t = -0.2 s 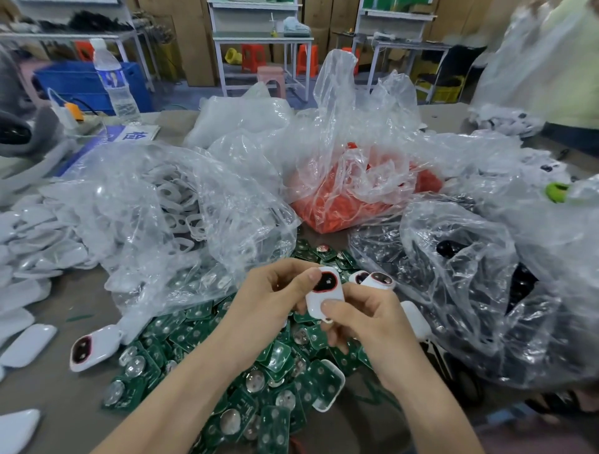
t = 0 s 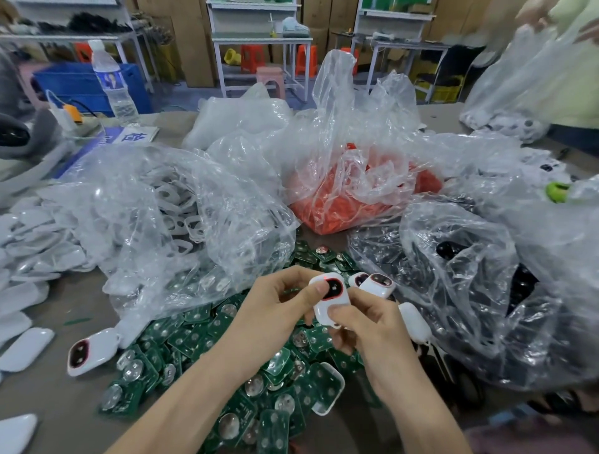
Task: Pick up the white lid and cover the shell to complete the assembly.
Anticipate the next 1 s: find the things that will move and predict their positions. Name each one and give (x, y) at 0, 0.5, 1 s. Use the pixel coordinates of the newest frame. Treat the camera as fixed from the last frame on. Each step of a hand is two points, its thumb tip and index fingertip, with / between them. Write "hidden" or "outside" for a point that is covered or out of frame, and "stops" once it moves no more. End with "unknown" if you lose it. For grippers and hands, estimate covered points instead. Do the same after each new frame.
white plastic shell with red-rimmed black face: (330, 299) (343, 306) (369, 275)
left hand: (327, 280)/(336, 285) (342, 277)/(344, 299) (290, 218)/(298, 207)
right hand: (327, 313)/(319, 316) (335, 312)/(343, 327) (373, 269)/(379, 270)

